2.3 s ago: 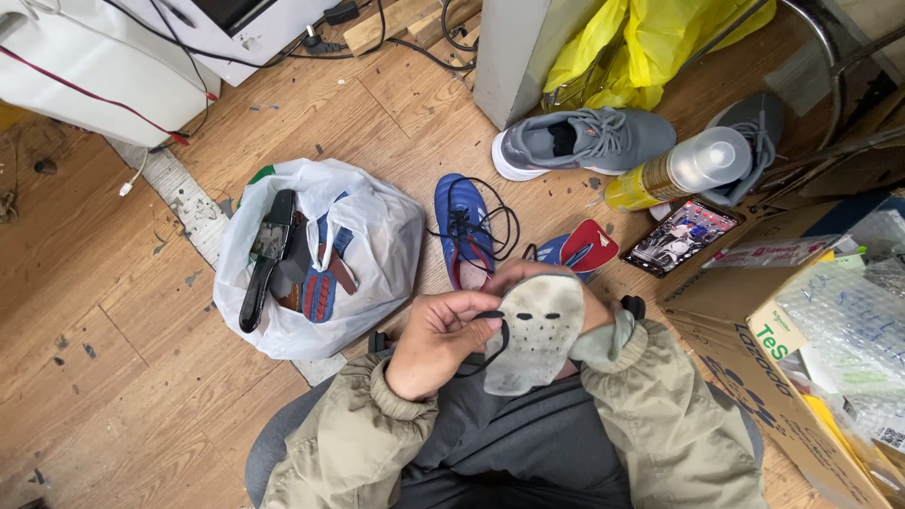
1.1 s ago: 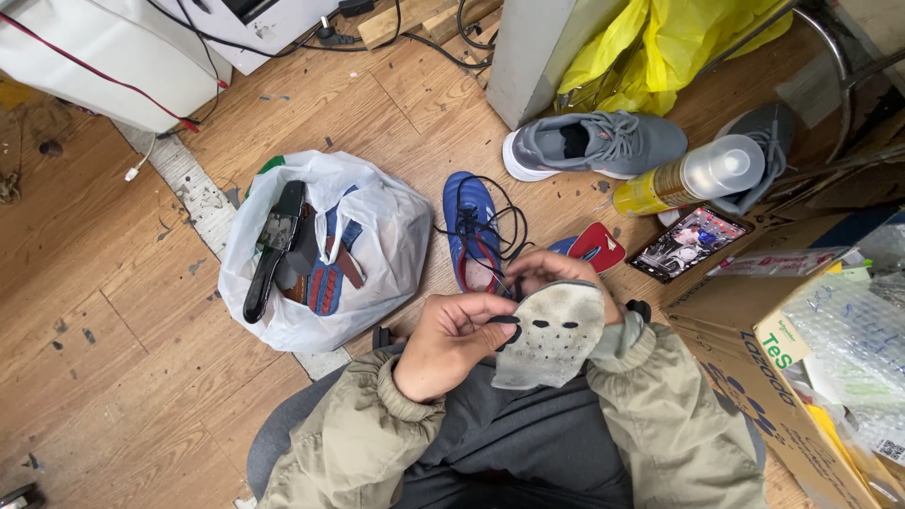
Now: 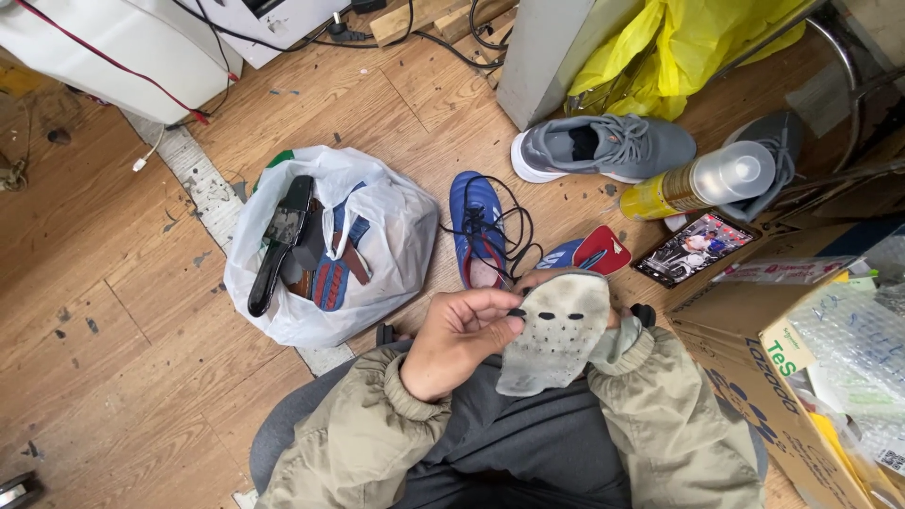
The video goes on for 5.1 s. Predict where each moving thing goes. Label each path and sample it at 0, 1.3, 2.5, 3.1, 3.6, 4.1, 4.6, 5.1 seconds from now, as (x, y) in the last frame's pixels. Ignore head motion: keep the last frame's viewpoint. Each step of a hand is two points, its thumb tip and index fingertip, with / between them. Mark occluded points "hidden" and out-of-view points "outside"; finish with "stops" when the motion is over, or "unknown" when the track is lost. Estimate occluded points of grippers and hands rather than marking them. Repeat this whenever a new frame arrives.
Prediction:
gray perforated insole: (557, 332) (544, 314) (396, 234) (423, 236) (440, 260) (147, 256) hidden hidden
black shoelace: (515, 312) (517, 294) (524, 224) (537, 226) (534, 298) (431, 262) (407, 294) (402, 337)
left hand: (518, 323)/(523, 306) (515, 312)/(514, 283) (344, 226)/(343, 226) (377, 231)/(377, 226) (400, 241)/(405, 236) (65, 301)/(72, 270) unknown
right hand: (553, 325)/(513, 289) (529, 271)/(520, 272) (657, 262)/(653, 267) (595, 246)/(599, 214) (545, 316)/(533, 294) (656, 232)/(620, 245) (649, 207)/(617, 221) (574, 249)/(526, 286)

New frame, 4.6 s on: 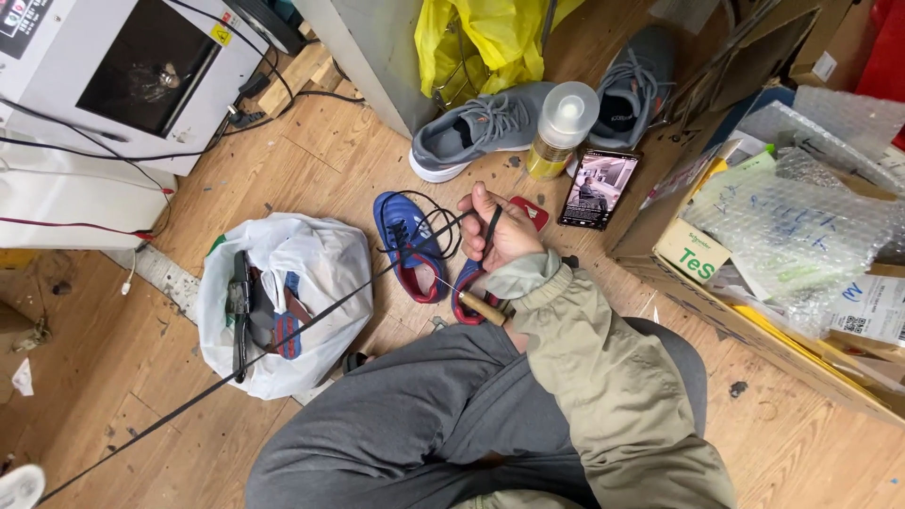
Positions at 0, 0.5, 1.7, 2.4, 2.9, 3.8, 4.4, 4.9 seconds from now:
gray perforated insole: hidden hidden (413, 277) (392, 263) (405, 268) (422, 297) (427, 306) (426, 304)
black shoelace: (283, 344) (282, 384) (331, 292) (328, 289) (332, 285) (308, 303) stops
right hand: (481, 182)/(463, 204) (421, 247)/(405, 292) (450, 276)/(431, 282) (417, 271)/(414, 273) (407, 288)/(409, 288) (411, 280)/(413, 274) (411, 298)/(419, 287) (414, 301)/(424, 292)

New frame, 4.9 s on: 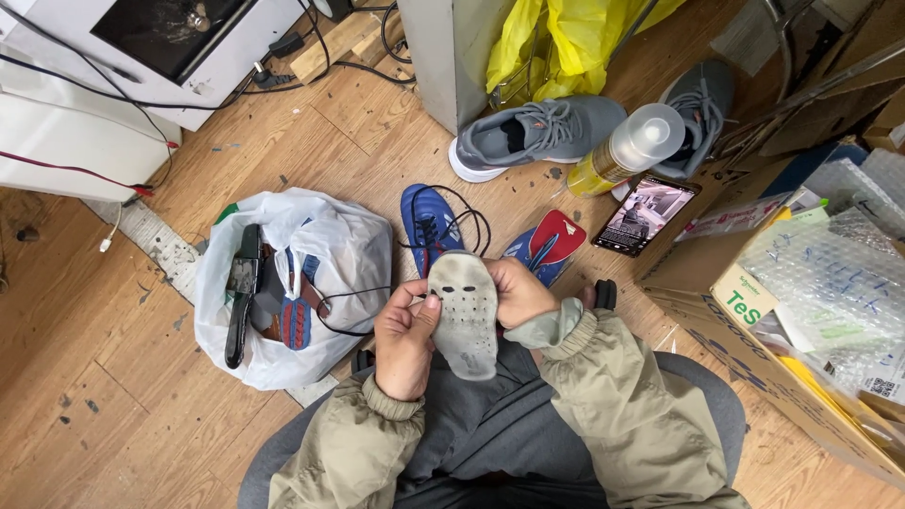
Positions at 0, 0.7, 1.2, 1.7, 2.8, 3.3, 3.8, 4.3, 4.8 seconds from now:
gray perforated insole: (464, 312) (467, 304) (455, 297) (451, 291) (455, 288) stops
black shoelace: (339, 296) (338, 296) (340, 297) (345, 296) (353, 293) (357, 292) stops
right hand: (452, 308)/(464, 300) (453, 293)/(454, 263) (603, 213)/(607, 213) (554, 261)/(565, 237) (451, 297)/(446, 295) (454, 296)/(451, 293) (453, 294)/(453, 293) (460, 287)/(458, 287) (460, 291)/(447, 292)

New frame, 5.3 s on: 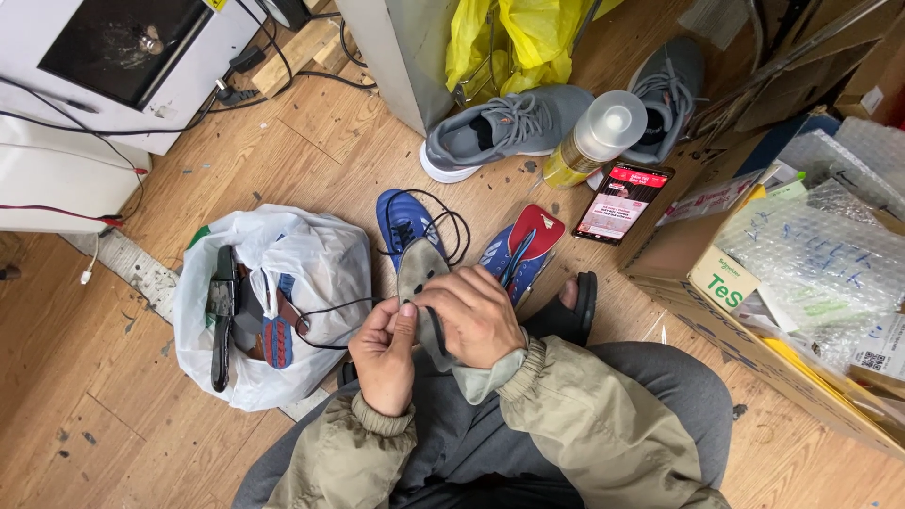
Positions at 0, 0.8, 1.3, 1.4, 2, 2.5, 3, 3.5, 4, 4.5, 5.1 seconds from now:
black shoelace: (330, 308) (331, 308) (331, 308) (331, 307) (333, 305) (335, 305) (349, 302) (338, 303) stops
left hand: (402, 310)/(412, 301) (401, 310)/(411, 301) (400, 310)/(410, 301) (398, 309)/(408, 301) (398, 311)/(408, 301) (399, 309)/(406, 298) (396, 305)/(402, 296) (384, 291)/(388, 286) stops
right hand: (426, 294)/(415, 305) (425, 291)/(417, 301) (420, 296)/(418, 297) (415, 297)/(415, 295) (413, 299)/(415, 289) (420, 296)/(418, 295) (435, 295)/(428, 290) (562, 238)/(575, 237) (561, 236)/(594, 235) (555, 242)/(580, 244) (537, 226)/(544, 231)

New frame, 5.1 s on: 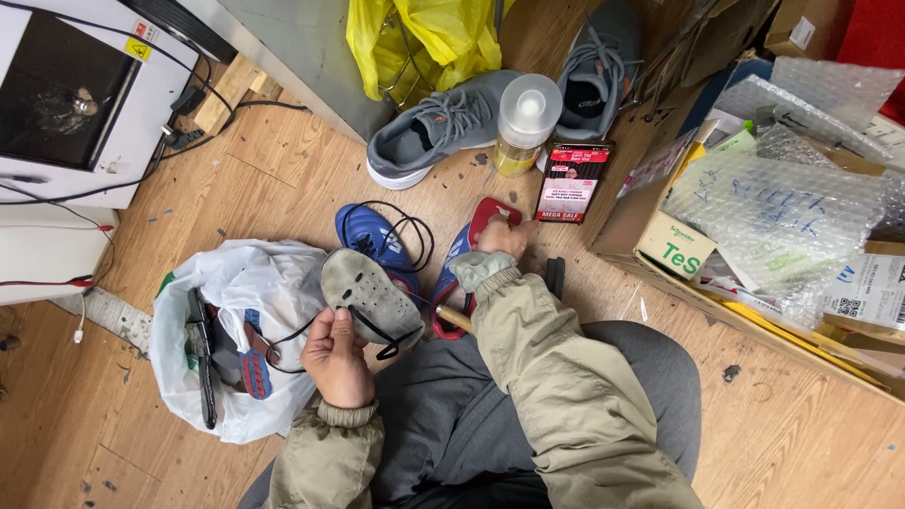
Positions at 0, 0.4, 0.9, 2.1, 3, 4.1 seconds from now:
right hand: (496, 216)/(508, 219) (491, 222)/(528, 217) (510, 218)/(541, 218) (481, 228)/(523, 216) (518, 219)/(524, 221) (434, 237)/(414, 223)

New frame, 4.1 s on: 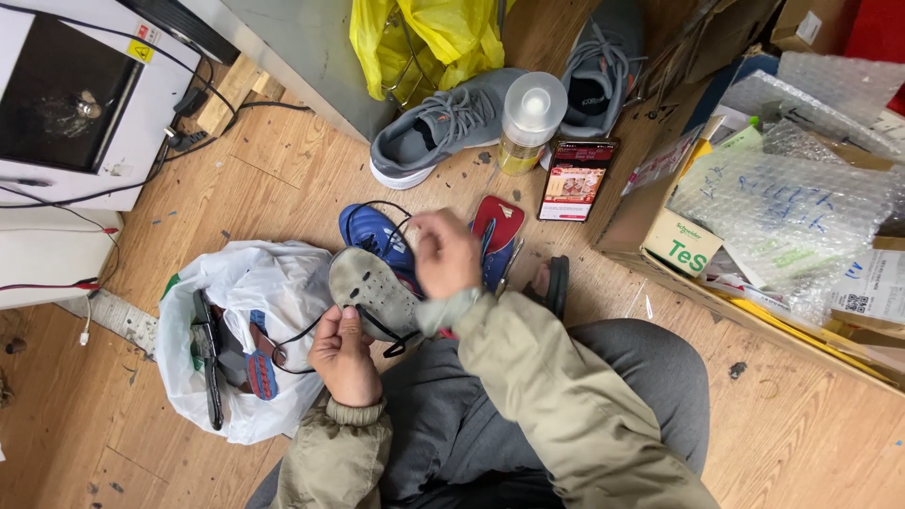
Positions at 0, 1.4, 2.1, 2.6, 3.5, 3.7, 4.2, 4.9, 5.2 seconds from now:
right hand: (434, 236)/(414, 222) (375, 301)/(378, 291) (372, 312)/(374, 301) (371, 309)/(376, 305) (372, 314)/(377, 311) (397, 275)/(405, 262) (533, 195)/(562, 192) (520, 194)/(554, 179) (411, 253)/(391, 242)

